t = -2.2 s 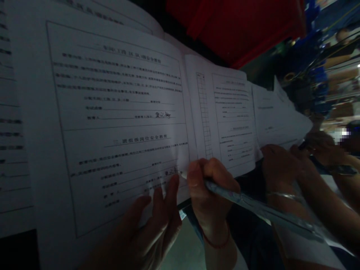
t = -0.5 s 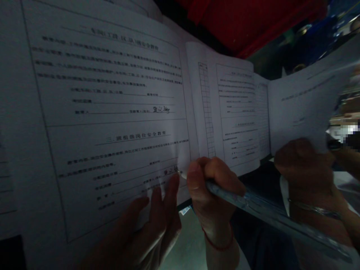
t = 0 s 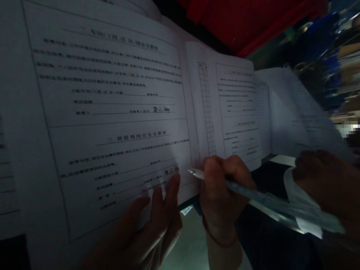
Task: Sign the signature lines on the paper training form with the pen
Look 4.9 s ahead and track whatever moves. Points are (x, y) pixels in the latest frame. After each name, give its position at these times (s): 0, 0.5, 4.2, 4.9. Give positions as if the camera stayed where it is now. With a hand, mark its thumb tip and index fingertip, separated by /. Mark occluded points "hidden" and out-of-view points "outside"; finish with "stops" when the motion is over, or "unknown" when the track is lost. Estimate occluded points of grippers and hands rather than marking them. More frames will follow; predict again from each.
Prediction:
light blue pen: (259, 197) (223, 205) hidden hidden
white training form booklet: (170, 120) (170, 120) (158, 134) (310, 117)
left hand: (162, 225)/(174, 202) (155, 241)/(168, 202) unknown
right hand: (214, 163)/(204, 167) (219, 172)/(210, 152) (77, 260)/(69, 242) outside/(347, 238)

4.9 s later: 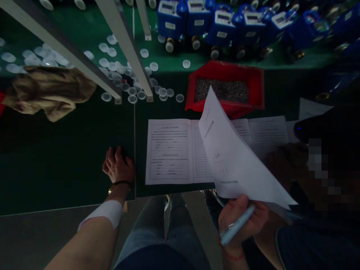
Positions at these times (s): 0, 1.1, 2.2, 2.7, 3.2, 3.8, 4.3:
light blue pen: (238, 224) (220, 217) (213, 209) (222, 209) (221, 218) (219, 221) (217, 225)
white training form booklet: (236, 159) (214, 161) (206, 159) (221, 152) (225, 155) stops
white training form booklet: (186, 151) (186, 151) (111, 177) (153, 173) (162, 166) (165, 162) (168, 161)
left hand: (128, 157)/(119, 148) (144, 170)/(138, 165) (120, 182)/(119, 180) (177, 202)/(183, 196) (170, 195)/(176, 189) stops
right hand: (239, 195)/(245, 198) (219, 193)/(222, 194) (215, 191)/(220, 193) (220, 192)/(225, 194) (219, 196)/(224, 200) (217, 197)/(223, 201) (216, 198)/(221, 200)

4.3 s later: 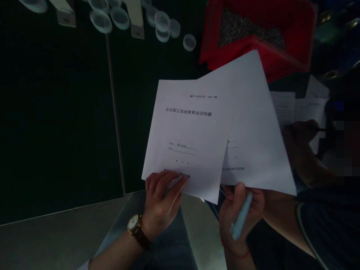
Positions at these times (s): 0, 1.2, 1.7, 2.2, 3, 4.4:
light blue pen: (242, 215) (240, 222) (228, 226) (239, 217) (242, 211) (154, 195)
white training form booklet: (250, 127) (257, 128) (256, 139) (222, 139) (231, 138) (172, 134)
white training form booklet: (187, 137) (191, 134) (189, 143) (111, 129) (95, 142) (17, 138)
left hand: (177, 186)/(185, 178) (171, 184)/(176, 178) (155, 174)/(151, 155) (84, 165)/(85, 146) (95, 179)/(98, 164) (114, 177)/(123, 168)
right hand: (239, 183)/(240, 185) (234, 185)/(240, 186) (231, 193)/(235, 190) (247, 192)/(247, 193) (244, 189)/(246, 189) (157, 181)/(148, 171)

